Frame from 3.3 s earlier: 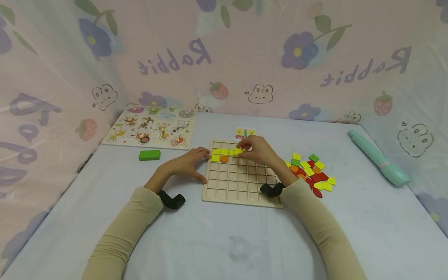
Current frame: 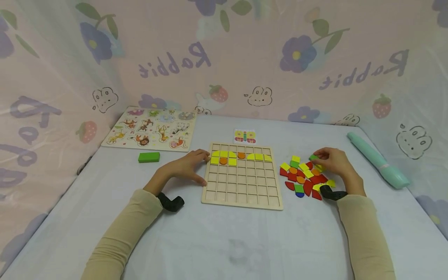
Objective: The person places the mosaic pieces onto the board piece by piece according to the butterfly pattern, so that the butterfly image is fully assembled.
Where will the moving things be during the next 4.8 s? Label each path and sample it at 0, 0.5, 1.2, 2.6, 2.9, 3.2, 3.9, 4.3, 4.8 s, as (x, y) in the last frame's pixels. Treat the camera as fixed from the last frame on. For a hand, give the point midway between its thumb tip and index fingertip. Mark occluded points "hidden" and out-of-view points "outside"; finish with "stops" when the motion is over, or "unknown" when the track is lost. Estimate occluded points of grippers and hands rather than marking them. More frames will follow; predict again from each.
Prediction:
green square mosaic piece: (313, 157) (271, 147) (240, 162) stops
right hand: (316, 158) (274, 148) (241, 163) (267, 154) (292, 158) (298, 165) stops

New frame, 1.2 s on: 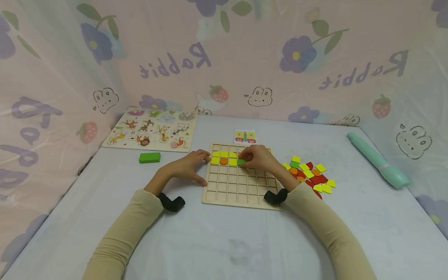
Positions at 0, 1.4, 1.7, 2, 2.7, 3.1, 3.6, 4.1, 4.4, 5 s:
yellow square mosaic piece: (287, 166) (287, 166) (287, 166) (287, 166) (287, 166) (287, 166) (287, 166) (285, 167) (286, 165) (266, 159)
right hand: (241, 163) (267, 154) (292, 158) (298, 165) (296, 165) (297, 166) (296, 165) (286, 170) (287, 167) (267, 161)

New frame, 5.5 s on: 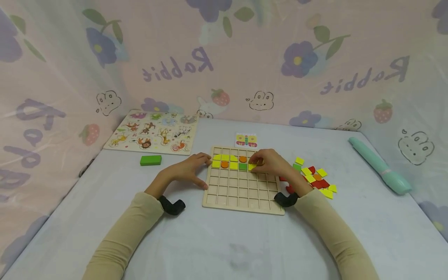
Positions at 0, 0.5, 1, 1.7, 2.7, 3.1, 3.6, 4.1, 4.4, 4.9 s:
right hand: (252, 168) (254, 168) (285, 159) (312, 169) (329, 175) (334, 179) (324, 173) stops

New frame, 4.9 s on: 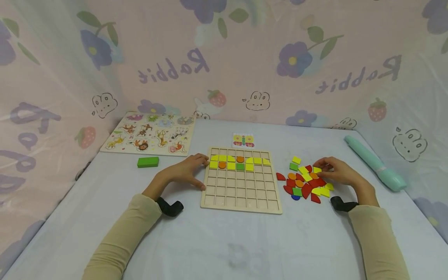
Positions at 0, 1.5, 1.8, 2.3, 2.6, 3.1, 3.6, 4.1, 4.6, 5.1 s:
right hand: (319, 172) (318, 168) (313, 169) (301, 163) (299, 162) (313, 163) (321, 168) (317, 170) stops

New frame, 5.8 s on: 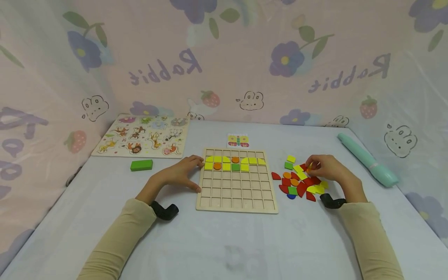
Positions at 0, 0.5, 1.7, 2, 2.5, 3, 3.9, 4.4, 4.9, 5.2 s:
orange round mosaic piece: (309, 170) (307, 167) (253, 167) stops
yellow square mosaic piece: (310, 165) (310, 165) (310, 165) (310, 165) (310, 165) (309, 164) (308, 163) (309, 164) (289, 156) (266, 164)
right hand: (310, 172) (308, 168) (255, 169) (255, 170) (262, 163) (297, 160) (310, 163) (312, 165) (291, 158) (269, 166)

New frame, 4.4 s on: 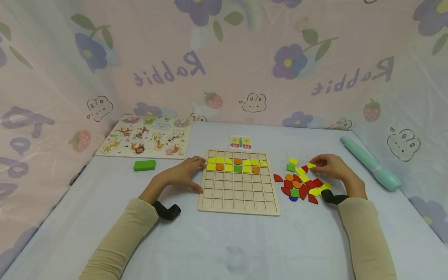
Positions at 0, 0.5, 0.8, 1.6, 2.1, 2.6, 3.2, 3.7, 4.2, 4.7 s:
yellow square mosaic piece: (311, 166) (291, 157) (269, 165) (265, 170) stops
right hand: (314, 167) (293, 160) (271, 167) (267, 171) (267, 171) (290, 162) (301, 163) (297, 162) stops

